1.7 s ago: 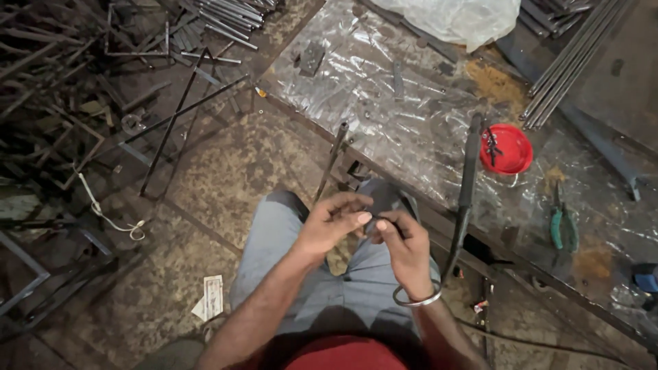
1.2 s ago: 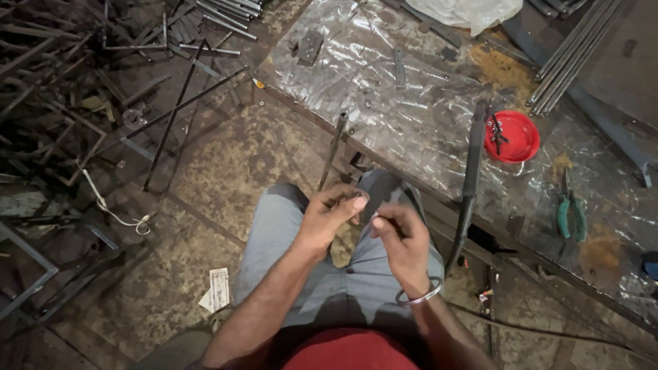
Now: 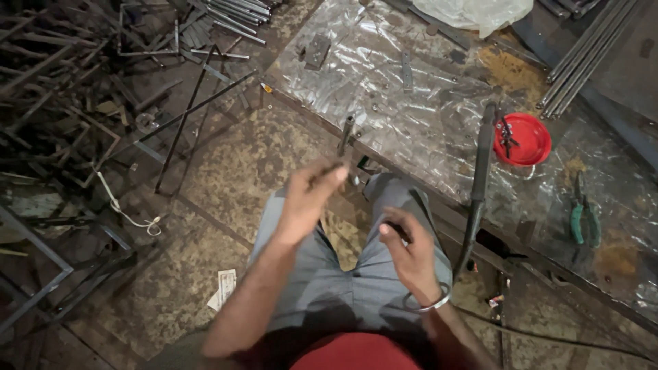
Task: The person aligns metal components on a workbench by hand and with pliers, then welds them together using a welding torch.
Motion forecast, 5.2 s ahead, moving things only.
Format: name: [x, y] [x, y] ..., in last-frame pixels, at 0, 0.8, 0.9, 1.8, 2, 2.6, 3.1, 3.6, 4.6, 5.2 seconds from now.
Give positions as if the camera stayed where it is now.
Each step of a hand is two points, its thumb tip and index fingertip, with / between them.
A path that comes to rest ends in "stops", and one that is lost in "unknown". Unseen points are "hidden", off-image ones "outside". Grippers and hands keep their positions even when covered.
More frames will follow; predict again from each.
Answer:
green-handled pliers: [583, 213] [571, 197] [568, 198] [375, 116] [368, 118] [365, 123] [348, 130] [363, 123] [366, 114] [359, 94]
left hand: [343, 172]/[346, 163] [338, 155]/[336, 151] [345, 156]/[338, 149] [377, 154]/[372, 144] [378, 154]/[374, 144] [379, 152]/[374, 141] stops
right hand: [382, 228]/[385, 212] [543, 192]/[581, 187] [549, 202]/[585, 202] [423, 126]/[428, 120] [419, 129]/[428, 124] [421, 136]/[436, 128] [412, 150]/[423, 141] [428, 128]/[429, 113] [437, 114]/[430, 86] [424, 91]/[417, 78]

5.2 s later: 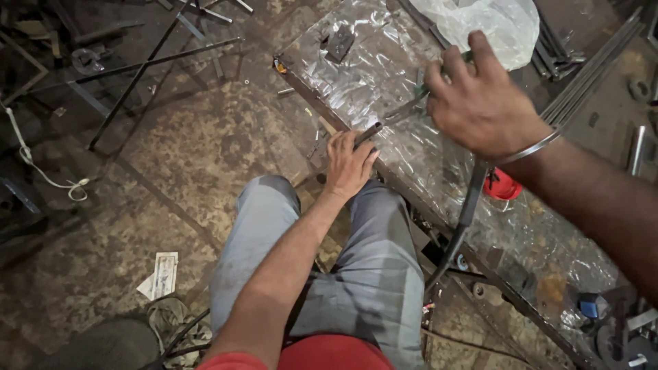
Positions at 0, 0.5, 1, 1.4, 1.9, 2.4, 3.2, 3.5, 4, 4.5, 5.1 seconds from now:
green-handled pliers: [419, 101] [412, 113] [423, 103] [418, 114] [419, 113] [429, 131] [411, 123] [430, 110] [405, 127] [408, 121] [428, 158]
left hand: [375, 154]/[371, 144] [376, 154]/[372, 144] [376, 156]/[372, 147] [376, 154]/[372, 145] [376, 154]/[372, 145] [376, 155]/[373, 144] [376, 154]/[372, 143] [376, 153]/[373, 143] [374, 151]/[372, 139] [370, 151]/[367, 141] [370, 120]/[366, 114]
right hand: [451, 109]/[447, 95] [453, 117]/[445, 104] [456, 113]/[451, 97] [466, 123]/[450, 106] [459, 115]/[454, 99] [437, 145]/[465, 147] [429, 129]/[444, 127] [451, 122]/[469, 124] [429, 136]/[447, 142] [431, 134]/[445, 129] [423, 163]/[440, 163]

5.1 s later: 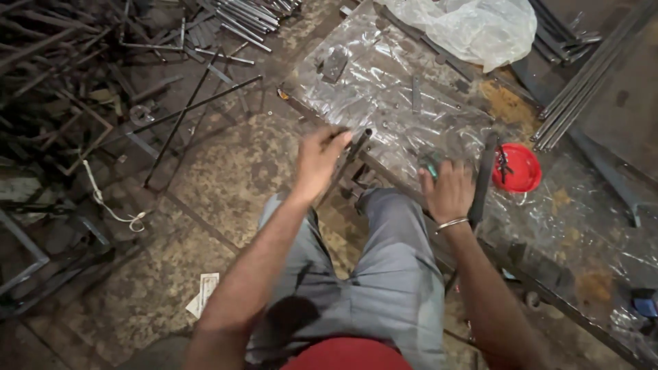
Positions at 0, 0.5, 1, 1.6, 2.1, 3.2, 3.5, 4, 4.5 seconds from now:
green-handled pliers: [429, 166] [435, 156] [435, 158] [442, 151] [409, 129] [409, 141] [414, 140] [439, 154] [437, 157]
small dark bolt with nut: [347, 134] [368, 115] [371, 117] stops
left hand: [347, 137]/[346, 132] [378, 120]/[370, 112] [382, 121]/[372, 113] stops
right hand: [423, 172]/[442, 170] [428, 166]/[446, 163] [428, 165]/[445, 162] [436, 159]/[446, 153] [396, 142]/[413, 131] [398, 148]/[413, 139] [402, 147]/[418, 140] [430, 161]/[445, 158] [429, 163]/[442, 162]

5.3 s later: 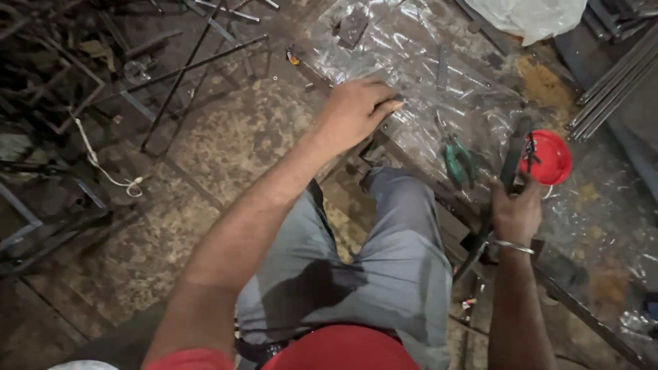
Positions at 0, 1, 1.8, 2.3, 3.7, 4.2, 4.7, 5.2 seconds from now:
welding torch: [510, 175] [489, 185] [451, 186] [445, 187] [440, 192] [450, 188] [452, 192] [450, 199]
small dark bolt with nut: [393, 99] [391, 101] [391, 102] [393, 105] hidden hidden [388, 108] [373, 94]
left hand: [400, 105]/[395, 96] [398, 110]/[395, 97] [396, 112]/[393, 98] [398, 112]/[396, 101] [394, 114]/[393, 112] [383, 120]/[387, 114] [393, 114]/[387, 106] [384, 100]/[381, 94]
right hand: [494, 180]/[525, 171] [484, 219]/[483, 219] [458, 231]/[463, 234] [451, 231]/[455, 236] [441, 229]/[443, 233] [449, 228]/[450, 220] [448, 232]/[450, 235] [449, 240]/[450, 228]

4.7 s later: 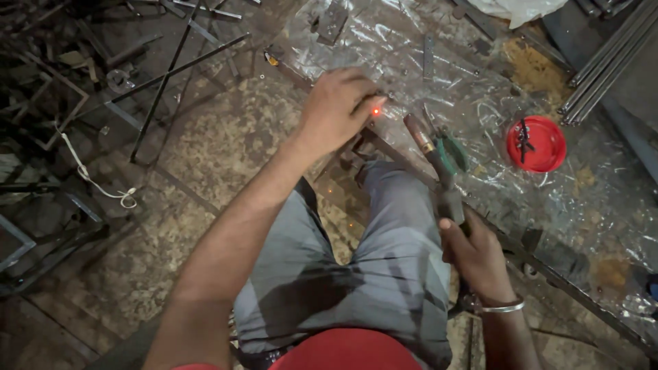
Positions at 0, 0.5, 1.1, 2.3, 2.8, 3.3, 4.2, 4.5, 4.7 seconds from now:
welding torch: [445, 183] [443, 190] [439, 225] [411, 225] [409, 223] [406, 222] [410, 218] stops
small dark bolt with nut: [377, 98] [360, 84] [365, 135] stops
left hand: [382, 103]/[376, 95] [372, 90]/[369, 83] [369, 142]/[364, 129] stops
right hand: [445, 222]/[446, 224] [446, 229]/[447, 217] [444, 271]/[447, 257] [421, 273]/[428, 259] [419, 272]/[427, 250] [416, 271]/[428, 248] [418, 268]/[429, 251] [418, 267]/[428, 250] [416, 265]/[423, 248]

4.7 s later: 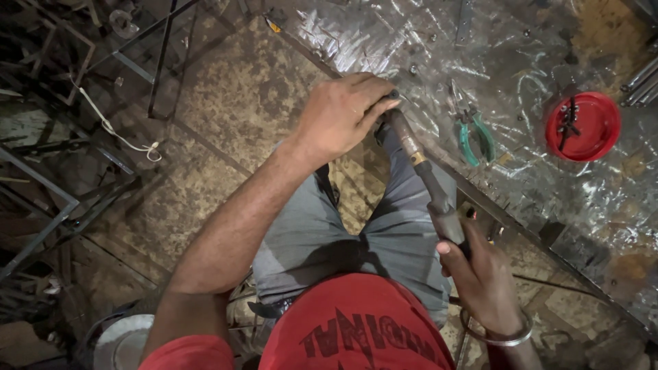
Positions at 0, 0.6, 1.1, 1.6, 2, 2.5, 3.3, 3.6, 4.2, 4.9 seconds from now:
welding torch: [434, 187] [432, 185] [441, 183] [450, 188] [449, 188] [434, 189] [436, 188] [457, 186] [440, 191] [436, 190]
right hand: [441, 242]/[450, 224] [438, 237]/[448, 219] [446, 241]/[451, 218] [452, 243]/[459, 227] [449, 242]/[458, 232] [442, 243]/[455, 218] [442, 238]/[443, 218] [455, 240]/[458, 222] [442, 245]/[458, 217] [438, 243]/[451, 225]

